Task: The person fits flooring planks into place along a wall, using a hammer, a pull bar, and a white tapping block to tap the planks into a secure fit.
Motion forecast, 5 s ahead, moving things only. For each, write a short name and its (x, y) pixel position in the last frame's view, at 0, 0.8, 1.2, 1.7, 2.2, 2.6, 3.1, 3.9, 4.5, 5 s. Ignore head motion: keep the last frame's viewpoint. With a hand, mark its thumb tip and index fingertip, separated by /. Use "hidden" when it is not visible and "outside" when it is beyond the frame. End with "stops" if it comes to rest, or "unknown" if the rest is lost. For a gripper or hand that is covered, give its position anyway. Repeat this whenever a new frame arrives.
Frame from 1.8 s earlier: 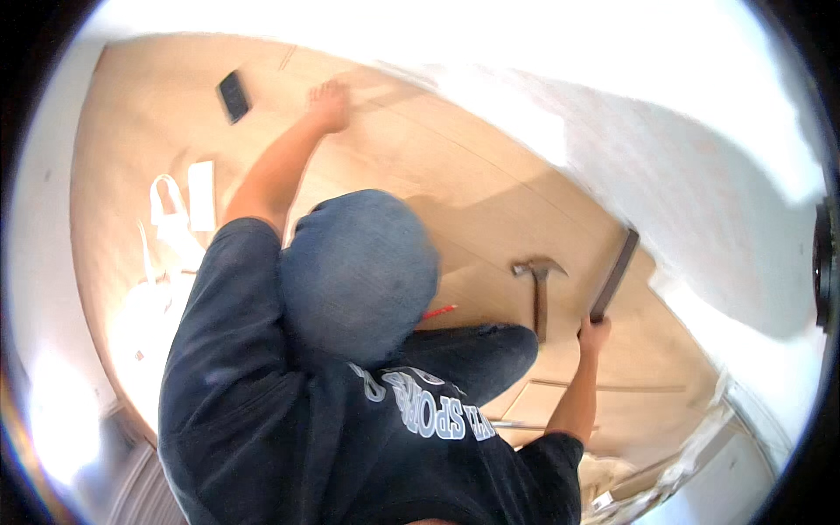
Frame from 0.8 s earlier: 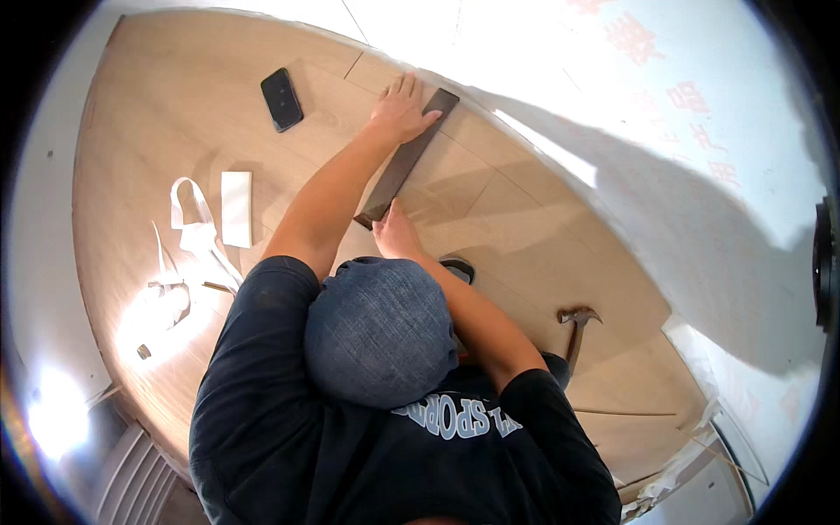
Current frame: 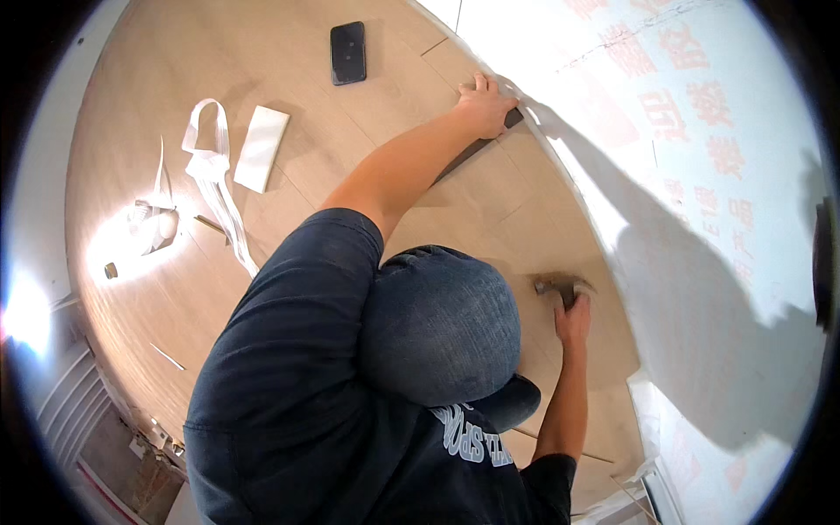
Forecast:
dark metal pull bar: (470, 151) (488, 143) (449, 155) stops
claw hammer: (566, 293) (461, 188) (562, 296) (561, 356) (590, 412) stops
white tapping block: (261, 148) (261, 148) (261, 148) (287, 145) (526, 232) (565, 310) (600, 345) (601, 325) (622, 342) (621, 409)
red pencil: (452, 346) (452, 346) (452, 346) (452, 346) (446, 330) (547, 356) (547, 365) (456, 463) (492, 456) (517, 450)
left hand: (502, 128)/(514, 98) (502, 132)/(512, 101) (360, 124)/(351, 95) (287, 166)/(257, 145) (471, 221)/(500, 162) (528, 282)/(571, 259) (568, 318)/(600, 313) (568, 302)/(602, 298) (607, 317)/(624, 310) (600, 390)/(620, 376)
right hand: (558, 303)/(571, 296) (422, 211)/(435, 211) (531, 314)/(539, 309) (561, 374)/(569, 368) (466, 349)/(469, 346) (549, 385)/(558, 378) (554, 387)/(563, 381) (458, 478)/(467, 473) (494, 420)/(507, 416) (510, 443)/(525, 443)

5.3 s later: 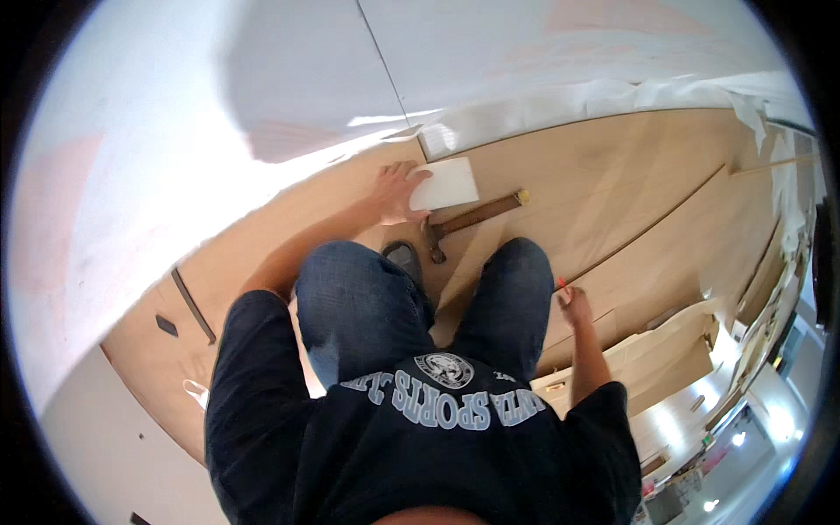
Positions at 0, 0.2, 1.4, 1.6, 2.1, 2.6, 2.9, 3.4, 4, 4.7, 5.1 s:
claw hammer: (470, 218) (470, 218) (470, 218) (470, 218) (470, 218) (470, 218) (470, 218) (470, 218) (470, 218) (465, 207) (434, 186)
white tapping block: (442, 184) (468, 160) (479, 127) (472, 129) (470, 128) (462, 130) (456, 132) (455, 132) (452, 142) (472, 148) (472, 148)
red pencil: (564, 286) hidden hidden hidden hidden (636, 215) stops
left hand: (431, 212)/(434, 171) (451, 185)/(451, 149) (335, 243)/(306, 224) (334, 243)/(306, 224) unknown
right hand: (562, 300)/(577, 284) (555, 184)/(564, 171) (508, 115)/(517, 106) (509, 113)/(516, 106) (504, 113)/(515, 104) (492, 121)/(517, 106) (483, 128)/(504, 105) (466, 141)/(492, 109) (474, 156)/(479, 133) (471, 200)/(467, 188) (450, 176)/(456, 165)

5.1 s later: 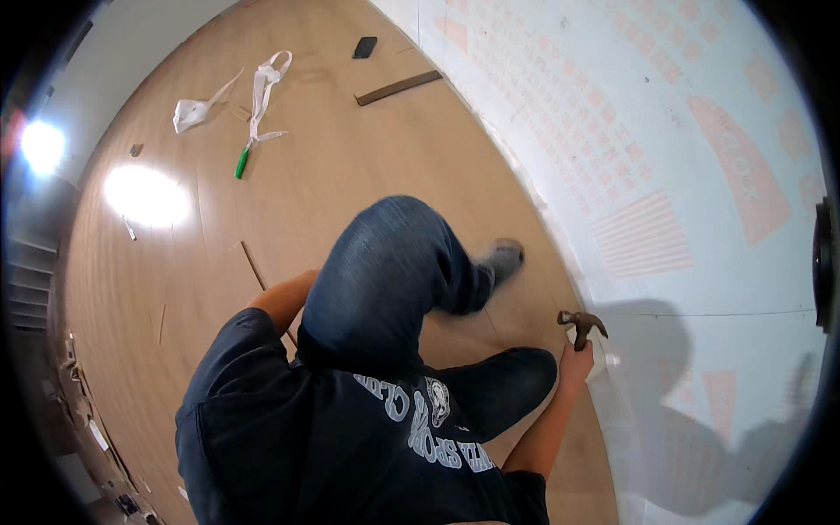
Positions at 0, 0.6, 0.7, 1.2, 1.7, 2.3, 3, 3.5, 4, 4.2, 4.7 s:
claw hammer: (580, 339) (518, 451) (515, 459) (567, 441) (574, 412) (577, 413) (575, 416) (580, 416) (573, 409) (574, 409) (580, 424)
white tapping block: (597, 360) (597, 360) (597, 360) (597, 360) (577, 341) (576, 341) (577, 341) (578, 338) (579, 339) (576, 332) (583, 341)
left hand: (356, 283)/(359, 267) (359, 251)/(360, 240) (348, 193)/(347, 186) (553, 338)/(564, 328) (554, 353)/(566, 342) (552, 354)/(566, 343) (552, 356)/(566, 344) (554, 352)/(566, 341) (552, 352)/(567, 341) (551, 346)/(564, 335) (553, 352)/(568, 341)
right hand: (570, 346)/(576, 349) (527, 445)/(532, 444) (523, 444)/(528, 442) (571, 428)/(570, 433) (575, 403)/(575, 407) (579, 404)/(577, 409) (576, 407)/(576, 411) (580, 407)/(580, 410) (577, 403)/(577, 406) (574, 402)/(575, 404) (576, 409)/(579, 411)

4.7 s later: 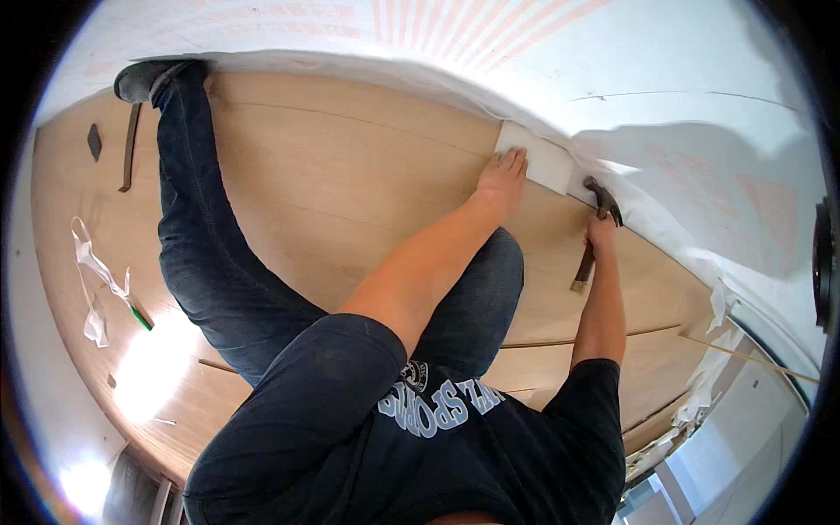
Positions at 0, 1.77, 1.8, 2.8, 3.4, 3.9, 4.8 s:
claw hammer: (596, 228) (575, 218) (577, 219) (583, 226) (582, 232) (556, 223) (516, 185)
white tapping block: (535, 157) (518, 152) (521, 152) (526, 154) (531, 167) stops
left hand: (510, 183)/(519, 157) (504, 185)/(513, 158) (503, 183)/(512, 156) (516, 188)/(521, 162) (473, 178)/(479, 152) (460, 175)/(477, 148) (395, 199)/(407, 165)
right hand: (582, 210)/(586, 210) (575, 208)/(578, 208) (574, 207)/(577, 207) (573, 211)/(577, 209) (574, 224)/(583, 226) (545, 222)/(554, 215) (504, 192)/(517, 178)

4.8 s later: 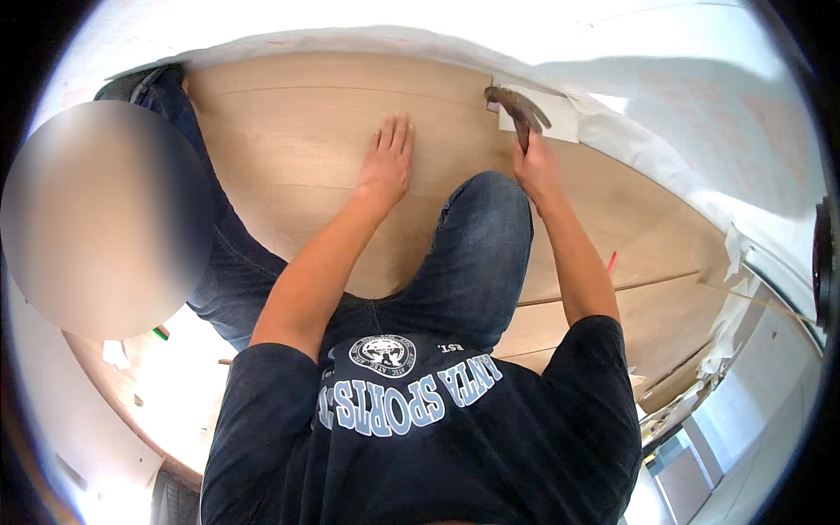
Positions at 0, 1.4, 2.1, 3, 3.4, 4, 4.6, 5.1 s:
claw hammer: (522, 135) (552, 241) (557, 220) (562, 225) (561, 228) (574, 197) (131, 118) (101, 127)
left hand: (399, 162)/(407, 126) (446, 164)/(461, 140) (180, 300)/(162, 285) (252, 302)/(241, 284) (168, 258)/(163, 237) (124, 158)/(117, 156) (111, 156)/(102, 167) unknown
right hand: (511, 143)/(523, 129) (548, 229)/(564, 225) (555, 215)/(571, 210) (555, 219)/(572, 216) (554, 223)/(567, 218) (562, 188)/(575, 187) (132, 129)/(140, 110) (101, 136)/(102, 120)

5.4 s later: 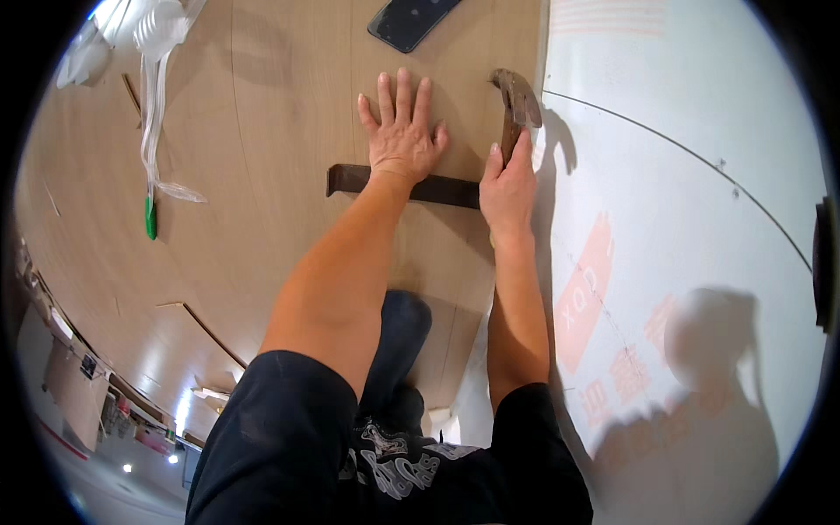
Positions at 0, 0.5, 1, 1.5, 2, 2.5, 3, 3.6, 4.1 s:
claw hammer: (512, 136) (438, 375) (345, 423) (279, 378) (270, 373) (270, 373) hidden hidden hidden
white tapping block: (448, 427) (448, 427) (448, 427) (448, 427) (448, 427) (448, 427) (450, 427) (444, 401) (440, 404)
light wood flooring plank: (370, 479) (370, 479) (370, 479) (370, 479) (370, 479) (365, 477) (418, 513) (432, 459) (435, 433)
left hand: (440, 122)/(424, 78) (426, 95)/(414, 55) (393, 176)/(401, 154) (431, 334)/(428, 321) (451, 376)/(457, 361) (435, 394)/(449, 390) (437, 394)/(459, 394) (424, 365)/(451, 363) (439, 385)/(439, 374)
right hand: (497, 148)/(525, 131) (434, 377)/(449, 363) (343, 422)/(347, 423) (270, 375)/(279, 382) (303, 390)/(297, 383) (300, 399)/(304, 388) (347, 463)/(349, 459) (412, 395)/(410, 392) (420, 376)/(420, 373)

